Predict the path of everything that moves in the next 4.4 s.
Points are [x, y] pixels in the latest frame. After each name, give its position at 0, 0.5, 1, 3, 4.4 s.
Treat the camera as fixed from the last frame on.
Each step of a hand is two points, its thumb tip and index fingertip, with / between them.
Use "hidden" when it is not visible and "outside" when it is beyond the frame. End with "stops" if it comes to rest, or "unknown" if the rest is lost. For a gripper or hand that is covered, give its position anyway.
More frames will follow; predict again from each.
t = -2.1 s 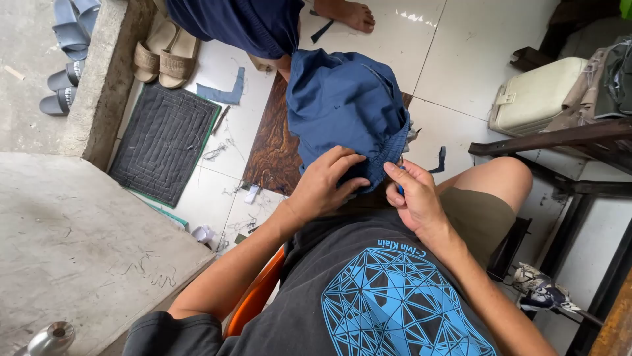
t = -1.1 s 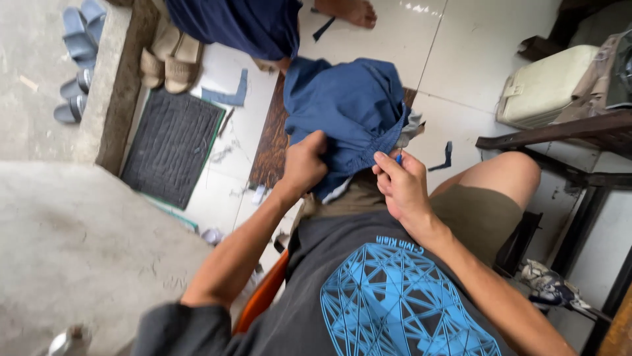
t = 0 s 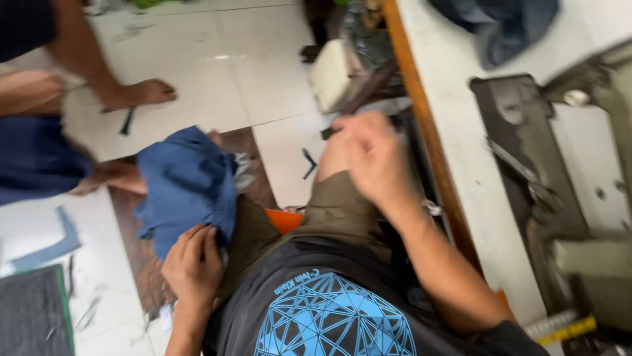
blue shorts with white lining: [188, 188] [185, 191] [152, 217] [162, 215] [170, 206]
blue seam ripper: [379, 159] [461, 127] hidden hidden hidden
metal scissors: [521, 173] [505, 157] [299, 193] hidden hidden
left hand: [210, 228]/[210, 228] [209, 234]/[210, 231] [187, 247]/[192, 248] [185, 246]/[187, 247] [206, 260]/[204, 258]
right hand: [347, 134]/[339, 128] [497, 162]/[508, 145] [323, 204]/[317, 188] [393, 162]/[387, 147] [215, 245]/[218, 247]

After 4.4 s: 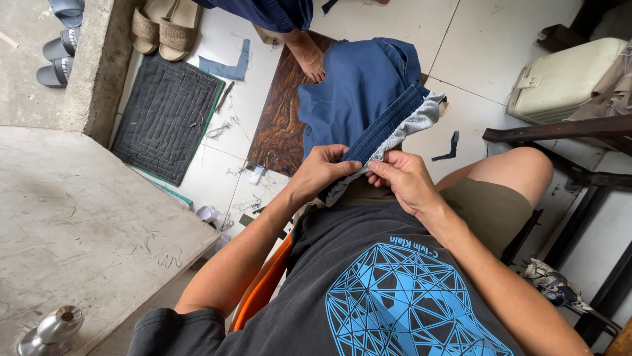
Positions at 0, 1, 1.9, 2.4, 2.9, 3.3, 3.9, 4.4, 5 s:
blue seam ripper: hidden [522, 87] [404, 170] [394, 177] [396, 177] [395, 173] stops
right hand: [368, 161]/[368, 165] [544, 101]/[537, 86] [384, 160]/[377, 155] [376, 171]/[368, 166] [378, 170]/[368, 166] [376, 169]/[368, 167] [383, 166]/[378, 166] [376, 169]/[368, 166] [373, 170]/[369, 165]

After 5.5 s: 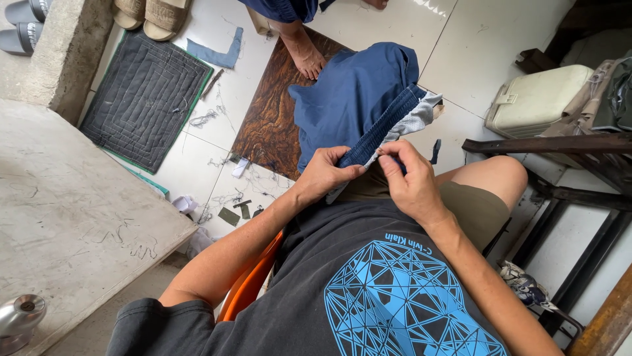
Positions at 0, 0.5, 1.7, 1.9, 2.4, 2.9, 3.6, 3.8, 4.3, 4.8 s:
blue seam ripper: [399, 162] [404, 152] [388, 161] [399, 154] [384, 159] [396, 165] [395, 165] [394, 163] [393, 166] [376, 172]
left hand: [362, 172]/[361, 168] [363, 173]/[361, 170] [364, 178]/[364, 174] [363, 180]/[364, 173] [364, 190]/[366, 177] [366, 167]/[366, 163] [362, 162]/[364, 164] [359, 167]/[361, 165] [367, 174]/[361, 170] [360, 174]/[360, 173]
right hand: [383, 156]/[381, 152] [384, 151]/[380, 153] [380, 147]/[376, 157] [381, 149]/[378, 159] [371, 157]/[373, 173] [380, 160]/[383, 176] [376, 160]/[380, 174] [378, 159]/[382, 175] [378, 163]/[381, 175] [374, 170]/[373, 168]

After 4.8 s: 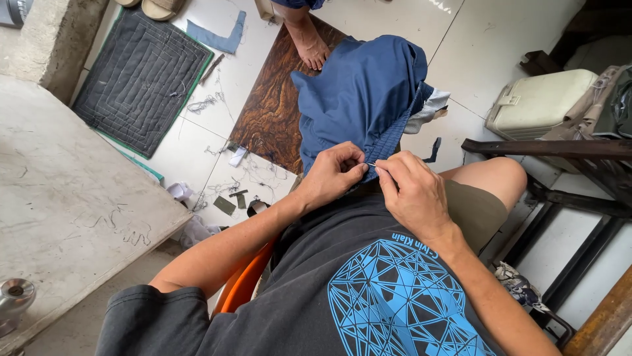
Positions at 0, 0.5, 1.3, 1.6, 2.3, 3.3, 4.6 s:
blue seam ripper: [380, 168] [383, 168] [385, 168] [388, 169] [391, 168] [398, 169] [403, 160]
right hand: [378, 166]/[377, 164] [380, 165]/[380, 165] [380, 163]/[380, 162] [382, 165]/[380, 163] [384, 165]/[383, 162] [379, 160]/[378, 158] [386, 153]/[382, 146]

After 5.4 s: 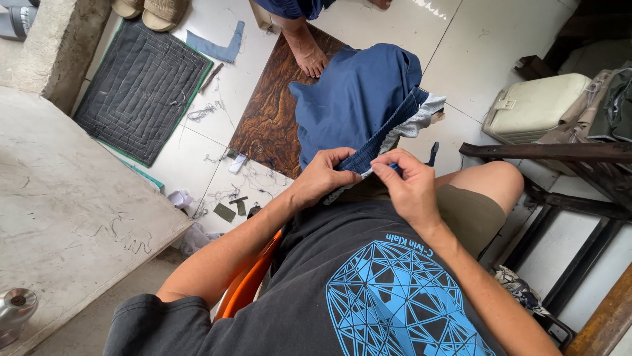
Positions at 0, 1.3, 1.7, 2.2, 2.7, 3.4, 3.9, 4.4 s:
blue shorts with white lining: [358, 107] [354, 114] stops
blue seam ripper: [392, 167] [413, 175] [414, 185] [414, 197] [408, 197] [409, 197] [412, 196] [419, 190]
left hand: [359, 178]/[364, 165] [373, 181]/[375, 173] [374, 182]/[373, 181] [376, 181]/[374, 179] [376, 181]/[374, 178] [378, 180]/[376, 178] [377, 177]/[378, 176] [379, 186]/[379, 182]
right hand: [373, 163]/[371, 166] [399, 169]/[391, 182] [389, 144]/[392, 162] [397, 186]/[393, 177] [394, 189]/[388, 179] [394, 189]/[386, 179] [392, 186]/[385, 181] [402, 181]/[400, 179]

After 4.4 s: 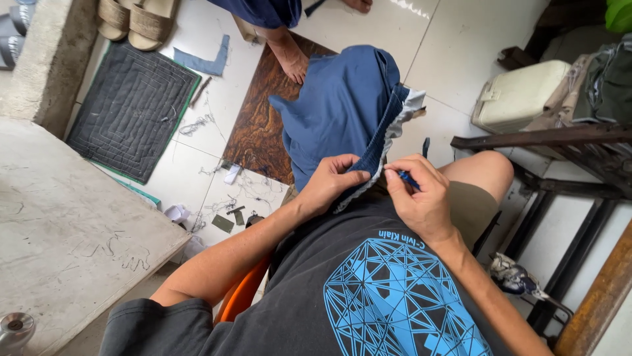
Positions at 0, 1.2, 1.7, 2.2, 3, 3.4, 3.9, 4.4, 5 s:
blue seam ripper: [406, 177] [411, 171] [399, 186] [399, 185] [401, 185] [395, 181] [402, 177] [405, 190] [405, 191]
right hand: [389, 170]/[387, 168] [394, 163]/[395, 157] [386, 177]/[380, 172] [387, 179]/[380, 171] [386, 177]/[382, 171] [385, 175]/[386, 174] [394, 170]/[394, 172] [389, 180]/[386, 178] [389, 179]/[383, 175]

